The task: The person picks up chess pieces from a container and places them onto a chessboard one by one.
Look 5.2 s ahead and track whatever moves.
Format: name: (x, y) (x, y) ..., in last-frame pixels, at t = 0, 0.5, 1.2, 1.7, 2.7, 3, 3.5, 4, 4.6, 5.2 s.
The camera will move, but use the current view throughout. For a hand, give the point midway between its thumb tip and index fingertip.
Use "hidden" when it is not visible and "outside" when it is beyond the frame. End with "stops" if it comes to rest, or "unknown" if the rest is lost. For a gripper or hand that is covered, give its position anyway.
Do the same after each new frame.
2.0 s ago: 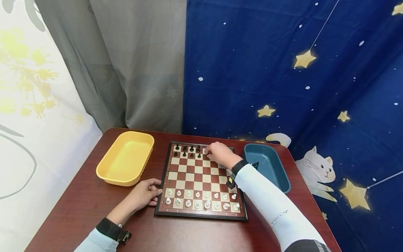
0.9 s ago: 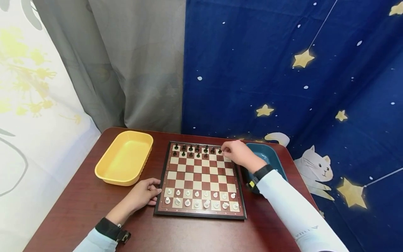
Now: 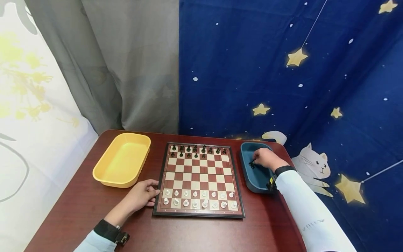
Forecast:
black chess pawn: (253, 161) (254, 160) (233, 149) (211, 154) stops
black chess pawn: hidden hidden hidden hidden hidden hidden (252, 165) (253, 166) (253, 165) (227, 152)
right hand: (257, 161) (258, 159) (235, 149) (215, 155) (215, 155) (230, 153) (255, 161) (257, 168) (257, 167) (231, 153)

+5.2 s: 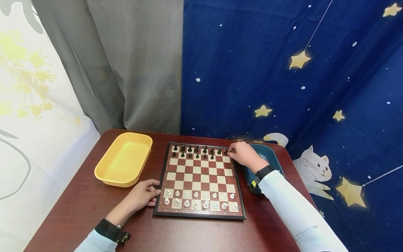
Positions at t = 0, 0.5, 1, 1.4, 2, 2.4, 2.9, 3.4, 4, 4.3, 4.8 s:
black chess pawn: (229, 153) (219, 156) stops
black chess pawn: (251, 165) (251, 165) (251, 165) (251, 165) (251, 165) (253, 164) (253, 165) (252, 164) (243, 153) (232, 153) (227, 158)
right hand: (232, 154) (222, 157) (221, 159) (223, 158) (253, 156) (256, 163) (255, 165) (256, 165) (245, 154) (235, 154) (230, 158)

